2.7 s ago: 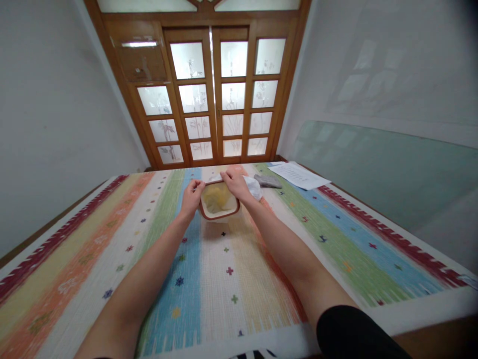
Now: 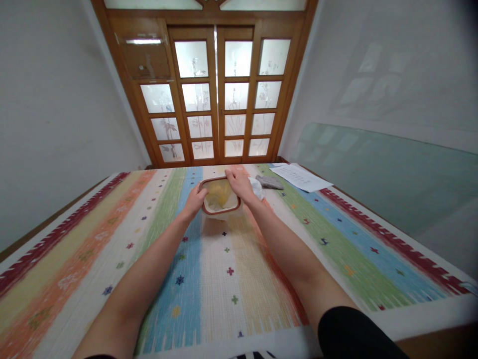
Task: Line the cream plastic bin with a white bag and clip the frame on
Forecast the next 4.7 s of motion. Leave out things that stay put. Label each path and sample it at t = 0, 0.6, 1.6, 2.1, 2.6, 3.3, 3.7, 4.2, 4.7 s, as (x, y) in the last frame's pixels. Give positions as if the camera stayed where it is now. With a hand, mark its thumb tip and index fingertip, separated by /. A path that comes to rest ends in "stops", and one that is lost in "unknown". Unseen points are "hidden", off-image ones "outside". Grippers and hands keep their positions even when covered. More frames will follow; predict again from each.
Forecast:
cream plastic bin with brown rim frame: (220, 199) (218, 196) (215, 195) stops
left hand: (207, 191)/(212, 183) (204, 189)/(208, 182) (201, 187)/(204, 180) (200, 186)/(203, 179) unknown
right hand: (227, 170)/(229, 181) (225, 172)/(229, 182) (221, 176)/(226, 179) (217, 180)/(224, 179) (216, 181)/(224, 180) (216, 179)/(223, 181) (218, 179)/(222, 180) stops

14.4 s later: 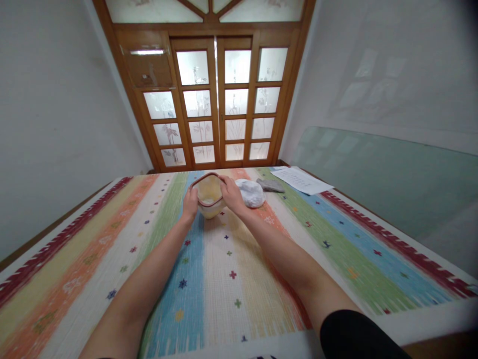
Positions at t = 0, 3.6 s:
right hand: (222, 184)/(218, 177) (206, 206)/(211, 203)

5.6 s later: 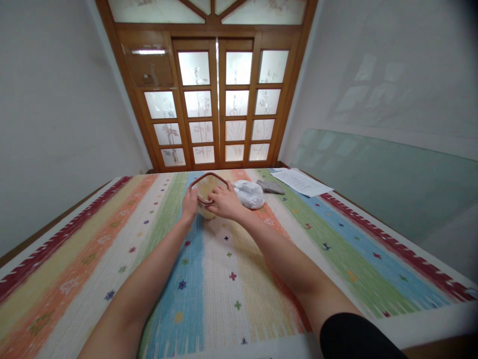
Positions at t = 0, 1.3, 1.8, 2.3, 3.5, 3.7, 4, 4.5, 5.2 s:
right hand: (207, 207)/(211, 202) (205, 208)/(209, 201) (205, 208)/(208, 201) (202, 205)/(208, 202) (209, 194)/(212, 184) stops

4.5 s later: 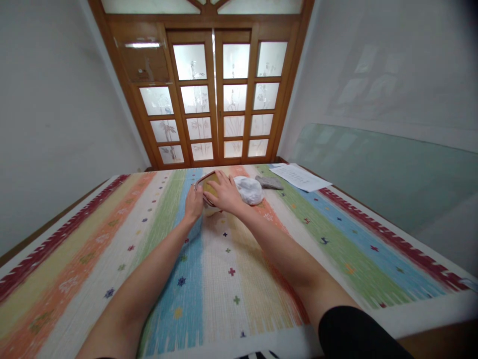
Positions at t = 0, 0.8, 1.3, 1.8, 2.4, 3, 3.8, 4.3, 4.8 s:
right hand: (205, 193)/(207, 184) (204, 192)/(206, 180) (201, 198)/(201, 183) (200, 198)/(200, 183) (201, 199)/(200, 184) (200, 199)/(200, 187) stops

